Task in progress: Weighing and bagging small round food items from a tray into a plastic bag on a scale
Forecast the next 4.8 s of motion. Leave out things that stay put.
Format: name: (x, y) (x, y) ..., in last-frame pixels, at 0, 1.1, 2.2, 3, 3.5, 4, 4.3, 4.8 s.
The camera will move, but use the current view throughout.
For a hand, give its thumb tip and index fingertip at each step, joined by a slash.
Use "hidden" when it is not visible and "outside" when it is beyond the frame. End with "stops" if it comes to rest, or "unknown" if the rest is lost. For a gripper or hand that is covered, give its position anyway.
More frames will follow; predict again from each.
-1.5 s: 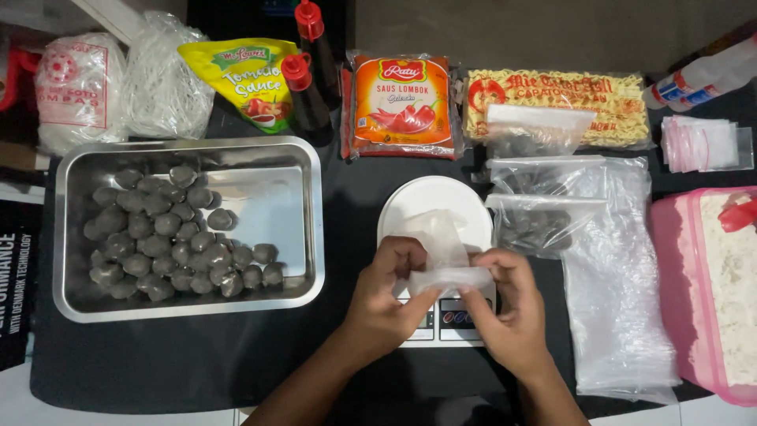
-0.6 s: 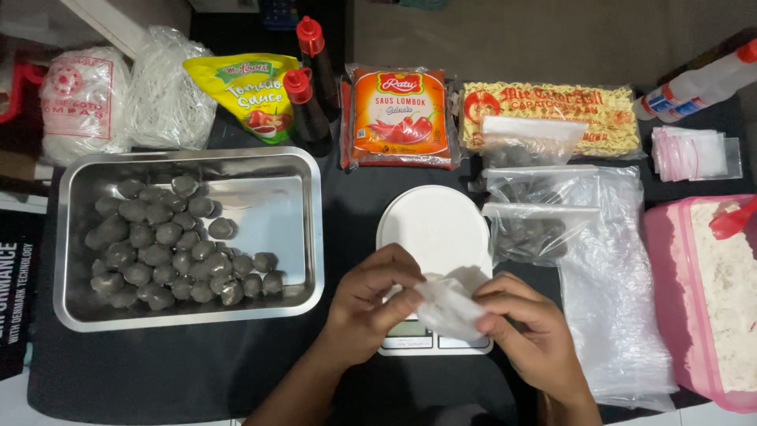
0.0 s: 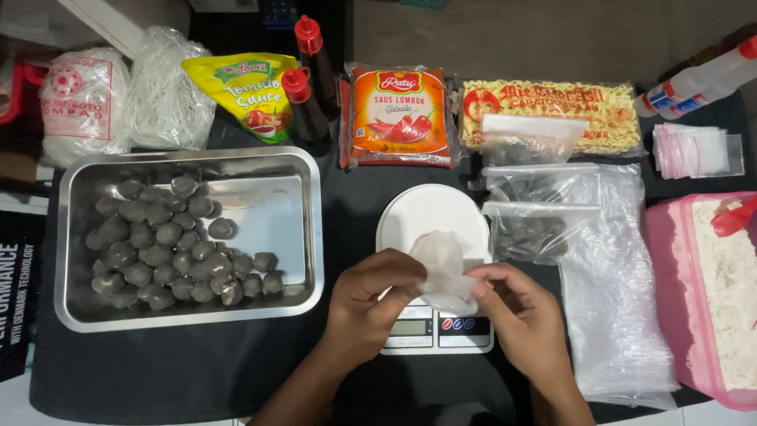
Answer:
clear plastic bag: (444, 275) (450, 296) (445, 290) (435, 280) (452, 288) stops
left hand: (422, 284)/(424, 286) (413, 298)/(416, 295) (418, 298)/(411, 292) (400, 305)/(407, 298) (423, 300)/(456, 278) (409, 308)/(456, 271) (421, 307)/(455, 272) (444, 315)/(462, 276)
right hand: (477, 286)/(469, 280) (495, 326)/(479, 323) (464, 318)/(480, 318) (476, 309)/(477, 306) (476, 298)/(484, 272) (478, 292)/(482, 268) stops

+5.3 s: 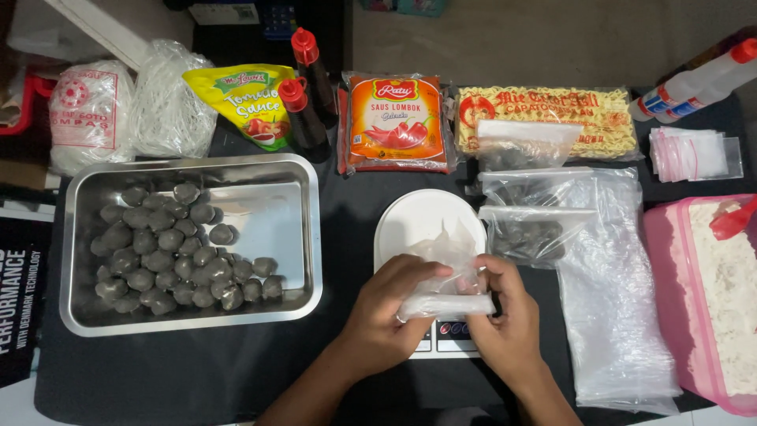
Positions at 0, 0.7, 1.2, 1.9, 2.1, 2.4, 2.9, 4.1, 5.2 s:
clear plastic bag: (446, 280) (441, 275) (443, 276) (457, 254) (458, 251) (458, 268) (457, 277) (455, 286) (451, 266)
left hand: (430, 305)/(448, 270) (419, 300)/(442, 266) (411, 299)/(445, 269) (416, 290)/(415, 286) (416, 287)/(417, 277) (428, 285)/(429, 283) (433, 285)/(434, 279) (439, 289)/(435, 287) (418, 282)/(429, 278)
right hand: (464, 286)/(473, 267) (456, 288)/(461, 265) (476, 294)/(468, 265) (471, 293)/(497, 278) (486, 296)/(519, 288) (500, 286)/(504, 277) (492, 288)/(501, 282) (495, 286)/(489, 284) (483, 283)/(481, 261)

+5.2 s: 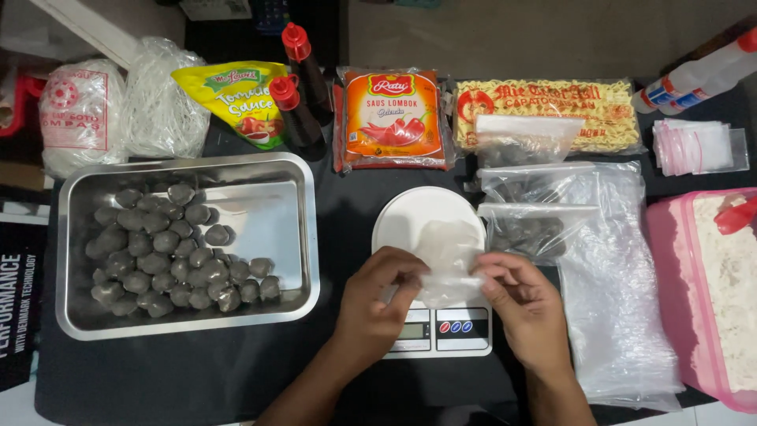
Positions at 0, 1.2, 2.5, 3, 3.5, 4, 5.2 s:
clear plastic bag: (450, 265) (477, 275) (478, 312) (449, 305) (443, 288) (449, 295) (414, 234)
left hand: (417, 281)/(428, 277) (433, 293)/(436, 294) (453, 333)/(455, 308) (433, 330)/(415, 319) (401, 305)/(428, 287) (409, 282)/(406, 272) (370, 240)/(376, 216)
right hand: (482, 281)/(480, 260) (531, 287)/(517, 291) (537, 315)/(519, 321) (469, 341)/(487, 330) (472, 297)/(495, 279) (497, 296)/(529, 250) (456, 245)/(453, 227)

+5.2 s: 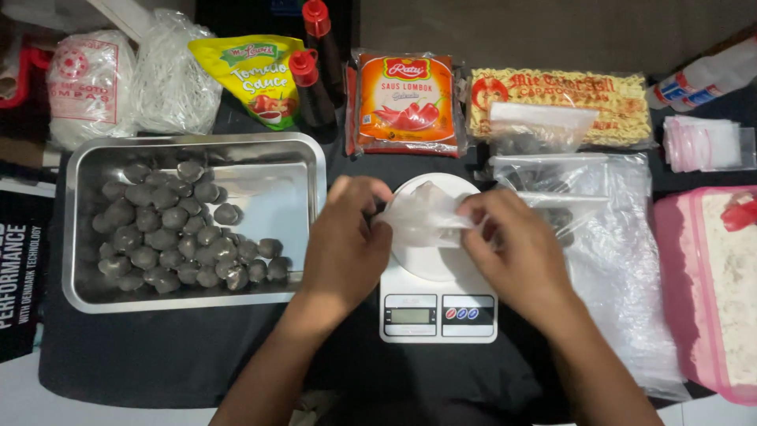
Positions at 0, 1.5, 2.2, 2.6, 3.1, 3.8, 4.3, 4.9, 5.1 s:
clear plastic bag: (426, 218) (430, 219) (427, 232) (426, 235) (426, 231) (420, 231) (417, 229) (416, 230) (424, 232)
dark gray food ball: (206, 192) (206, 192) (206, 192) (206, 192) (206, 192) hidden hidden (354, 202) (397, 218)
left hand: (381, 222)/(388, 198) (414, 231)/(407, 241) (399, 240)/(414, 227) (401, 240)/(416, 222) (401, 241)/(418, 224) (213, 202)/(197, 188) (212, 198)/(199, 187) (330, 205)/(348, 179) (385, 234)/(393, 195)
right hand: (467, 230)/(466, 212) (438, 229)/(434, 192) (443, 217)/(437, 208) (447, 226)/(431, 221) (453, 231)/(436, 226) (455, 217)/(445, 215) (450, 220)/(441, 219) stops

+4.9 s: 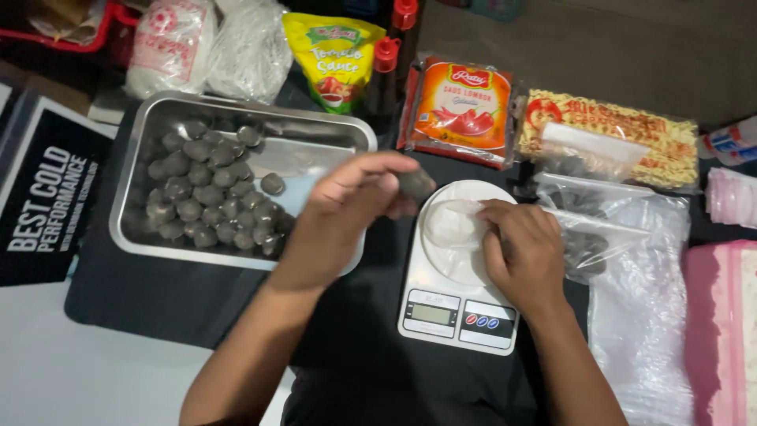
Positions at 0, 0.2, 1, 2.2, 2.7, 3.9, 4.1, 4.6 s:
clear plastic bag: (455, 228) (464, 231) (467, 237) (478, 232) (477, 231) (472, 230) (462, 233) (460, 231)
dark gray food ball: (415, 183) (448, 208) (461, 217) stops
dark gray food ball: (273, 183) (273, 183) (273, 183) (273, 183) (273, 183) (273, 183) (273, 183) (299, 181)
left hand: (393, 181)/(411, 162) (435, 221)/(447, 186) (455, 226)/(463, 205) (460, 226)/(476, 215) (460, 227)/(476, 215) (454, 232)/(473, 215) (432, 210)/(439, 203) (259, 190)/(261, 181)
right hand: (490, 227)/(481, 221) (491, 225)/(482, 221) (490, 231)/(473, 233) (504, 224)/(488, 228) (503, 221)/(484, 229) (498, 229)/(484, 229) (501, 228)/(480, 228) (508, 230)/(478, 224)

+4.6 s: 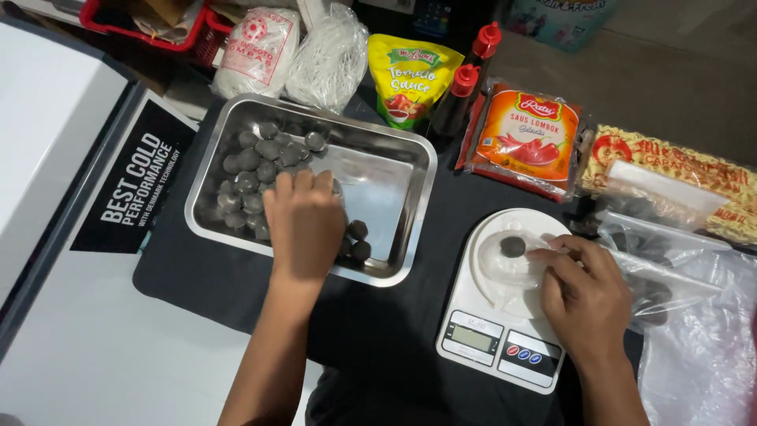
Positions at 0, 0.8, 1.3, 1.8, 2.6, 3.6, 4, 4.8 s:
clear plastic bag: (511, 260) (508, 263) (507, 264) (509, 262) (545, 269) (527, 261) (528, 263) (526, 268)
dark gray food ball: (512, 246) (512, 246) (512, 246) (512, 246) hidden hidden hidden (544, 252)
dark gray food ball: (358, 191) (404, 192) (414, 203) (433, 219) hidden hidden (507, 240) (505, 246)
left hand: (321, 195)/(323, 186) (393, 203)/(385, 192) (404, 213)/(397, 200) (424, 231)/(422, 211) (538, 259)/(557, 249) (518, 250)/(521, 241) (517, 245)/(518, 238) (506, 257)/(519, 232)
right hand: (563, 267)/(532, 256) (559, 267)/(532, 255) (558, 267)/(531, 257) (557, 265)/(535, 256) (560, 260)/(555, 260) (554, 262)/(540, 255) (550, 260)/(549, 261) (544, 260)/(554, 253)

